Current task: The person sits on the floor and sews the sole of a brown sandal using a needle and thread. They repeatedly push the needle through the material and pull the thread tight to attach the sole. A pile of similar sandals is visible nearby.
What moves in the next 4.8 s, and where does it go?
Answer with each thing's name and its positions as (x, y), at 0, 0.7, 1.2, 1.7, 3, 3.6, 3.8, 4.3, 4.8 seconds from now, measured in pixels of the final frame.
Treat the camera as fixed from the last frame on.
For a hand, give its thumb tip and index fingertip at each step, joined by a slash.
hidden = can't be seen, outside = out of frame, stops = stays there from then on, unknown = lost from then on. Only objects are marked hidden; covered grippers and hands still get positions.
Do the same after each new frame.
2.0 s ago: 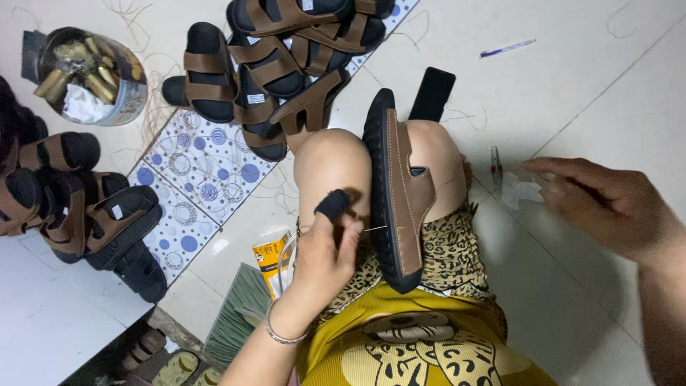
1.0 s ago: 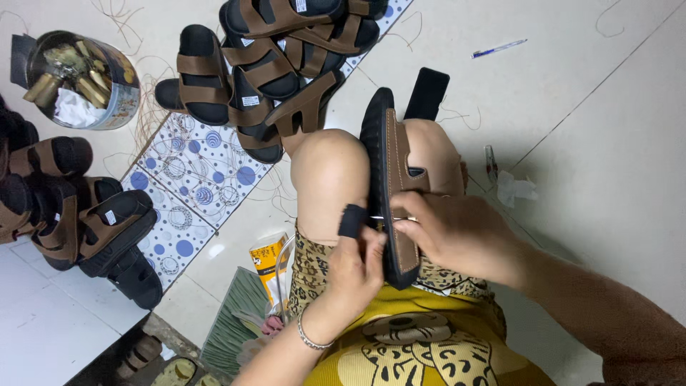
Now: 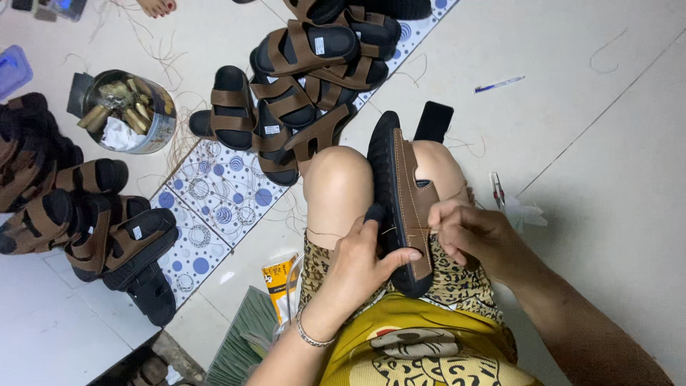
brown sandal with black sole: (403, 206) (400, 200) (403, 242) stops
sewing awl needle: (442, 229) hidden hidden hidden (507, 253) (413, 270) (413, 270) (408, 267) (420, 270)
thin tan thread: (416, 231) (420, 222) (412, 269) (415, 264) (359, 257) (382, 272) stops
left hand: (417, 255)/(380, 231) (425, 264)/(377, 217) (418, 303)/(384, 261) (370, 291)/(363, 287) (270, 202)/(283, 206) (395, 297)/(378, 235) (398, 299)/(384, 236) (402, 292)/(387, 231) (371, 276)/(379, 276)
right hand: (447, 230)/(452, 251) (438, 242)/(433, 224) (436, 287)/(430, 276) (452, 232)/(446, 239) (490, 217)/(488, 216) (447, 285)/(414, 266) (447, 284)/(414, 266) (414, 273)/(401, 253) (419, 281)/(413, 256)

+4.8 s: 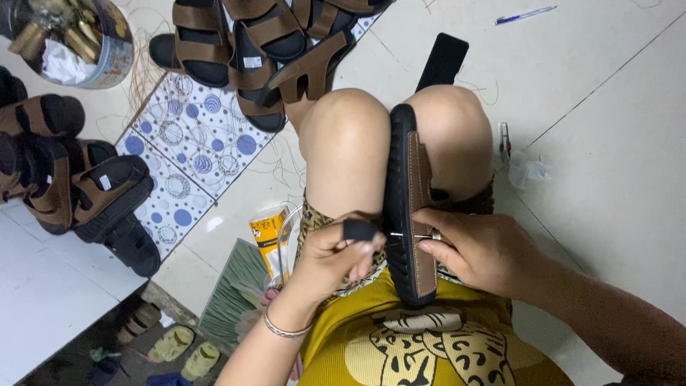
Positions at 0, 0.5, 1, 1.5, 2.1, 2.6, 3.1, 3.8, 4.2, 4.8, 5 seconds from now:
sewing awl needle: (427, 236) (494, 224) (461, 204) (441, 236) (678, 118) (482, 268) (455, 251) (418, 228) (414, 224) (427, 224) (424, 223)
thin tan thread: (388, 238) (391, 227) (427, 204) (396, 232) (389, 222) (384, 222) (354, 217) (332, 194) (332, 194) (384, 227) (390, 227)
left hand: (373, 245)/(382, 245) (373, 228)/(369, 205) (446, 236)/(416, 242) (401, 300)/(391, 294) (375, 257)/(356, 270) (357, 180)/(359, 201) (267, 140)/(287, 144) (394, 261)/(382, 190) (404, 254)/(389, 190) (251, 195)/(238, 191) (380, 260)/(375, 254)
right hand: (424, 248)/(420, 221) (502, 240)/(473, 213) (438, 213)/(437, 218) (420, 243)/(400, 241) (652, 117)/(653, 105) (462, 267)/(445, 249) (470, 201)/(476, 238) (450, 242)/(420, 218) (462, 239)/(418, 218) (426, 229)/(414, 201) (424, 232)/(414, 202)

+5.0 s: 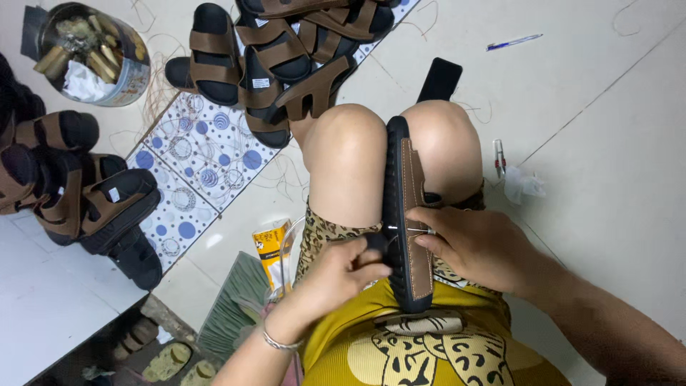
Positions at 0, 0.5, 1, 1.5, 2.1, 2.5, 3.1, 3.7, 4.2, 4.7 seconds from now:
sewing awl needle: (422, 229) (420, 233) (474, 237) (470, 252) (440, 238) (426, 231) (644, 174) (500, 277) (530, 188) (421, 231)
thin tan thread: (390, 236) (399, 240) (386, 224) (424, 241) (417, 227) (407, 226) (379, 237) (362, 210) (354, 223) (386, 233)
left hand: (380, 267)/(376, 262) (394, 247)/(388, 239) (329, 207)/(313, 180) (419, 282)/(385, 255) (420, 273)/(386, 225) (420, 269)/(383, 227) (362, 273)/(364, 285) (267, 145)/(277, 131) (245, 166)/(246, 179) (398, 258)/(379, 202)
right hand: (422, 238)/(412, 210) (437, 243)/(415, 218) (460, 244)/(459, 248) (455, 272)/(454, 276) (443, 239)/(445, 234) (425, 227)/(436, 236) (621, 167)/(615, 158) (457, 280)/(451, 277) (511, 180)/(517, 167) (450, 250)/(422, 226)

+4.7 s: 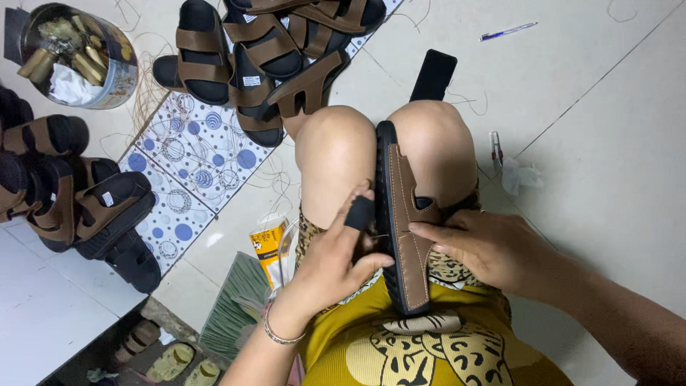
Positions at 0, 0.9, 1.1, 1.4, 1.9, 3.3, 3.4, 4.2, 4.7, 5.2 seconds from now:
sewing awl needle: (416, 232) (418, 229) (413, 229) (467, 222) (467, 205) (431, 230) (420, 242) (472, 242) (450, 233) (427, 222)
thin tan thread: (381, 236) (385, 236) (380, 235) (392, 226) (431, 221) (381, 240) (380, 259) (414, 224) (354, 211) (382, 221)
left hand: (392, 261)/(372, 205) (367, 257)/(372, 249) (366, 236)/(370, 229) (376, 231)/(369, 231) (422, 233)/(403, 244) (372, 312)/(373, 308) (340, 315)/(363, 292) (376, 201)/(386, 219) (260, 137)/(279, 143) (372, 237)/(364, 206)
right hand: (445, 250)/(416, 227) (418, 238)/(404, 209) (415, 237)/(398, 209) (491, 235)/(455, 208) (452, 207)/(446, 222) (407, 243)/(395, 249) (393, 247)/(379, 246) (454, 244)/(443, 216) (464, 188)/(459, 222) (455, 236)/(422, 212)

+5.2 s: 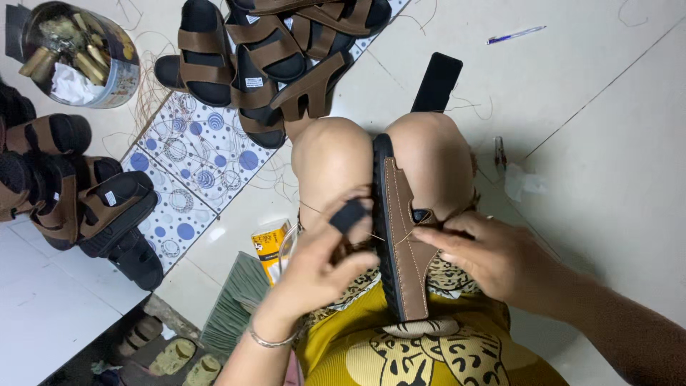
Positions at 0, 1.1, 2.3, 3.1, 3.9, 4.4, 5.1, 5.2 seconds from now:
brown sandal with black sole: (403, 229) (398, 228) (408, 231) (408, 231) (409, 230) (405, 236) (408, 245) (408, 244)
sewing awl needle: (427, 237) (397, 231) (591, 192) (480, 208) (456, 232) (437, 201) hidden hidden
thin tan thread: (382, 239) hidden (381, 234) (387, 232) (418, 233) (411, 230) (429, 217) (427, 213)
left hand: (371, 256)/(363, 223) (391, 259)/(370, 211) (301, 212)/(280, 180) (368, 246)/(367, 237) (401, 261)/(361, 256) (397, 268)/(378, 236) (417, 287)/(391, 245) (417, 289)/(389, 257)
right hand: (454, 251)/(422, 226) (403, 244)/(397, 219) (548, 187)/(547, 198) (467, 231)/(430, 214) (442, 228)/(440, 231) (443, 211)/(418, 192) (438, 206)/(434, 203) (438, 207)/(433, 201)

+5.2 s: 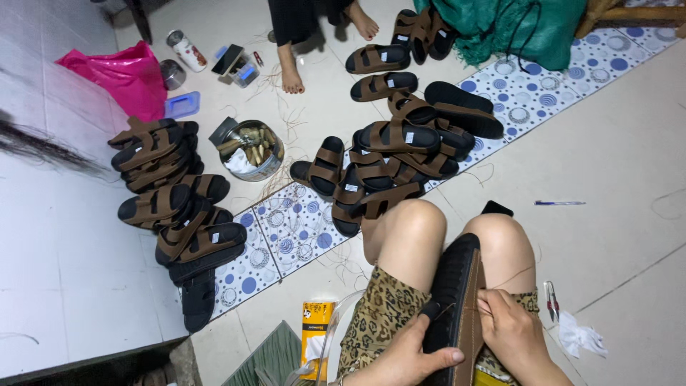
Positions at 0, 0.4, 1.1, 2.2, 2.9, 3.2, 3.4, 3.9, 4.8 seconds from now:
brown sandal with black sole: (456, 320) (455, 308) (457, 301) (457, 301) (458, 304) (454, 316) (453, 316) (448, 310) (458, 316)
sewing awl needle: hidden hidden (666, 323) (511, 324) (475, 316) (463, 313) (463, 314) (447, 298) (491, 320)
thin tan thread: (475, 305) (467, 299) hidden (430, 256) (436, 296) (436, 296) (436, 296) (444, 299) (456, 304)
left hand: (460, 354)/(436, 332) (450, 342)/(425, 318) (411, 296)/(418, 285) (396, 192)/(411, 197) (444, 312)/(440, 257) (445, 327)/(443, 270) (444, 327)/(443, 273) (440, 322)/(429, 285) (435, 304)/(432, 295)
right hand: (485, 307)/(481, 299) (478, 298)/(475, 290) (647, 314)/(645, 317) (515, 292)/(508, 323) (507, 342)/(492, 295) (494, 338)/(467, 308) (493, 336)/(467, 307) (459, 308)/(457, 295) (516, 338)/(483, 302)

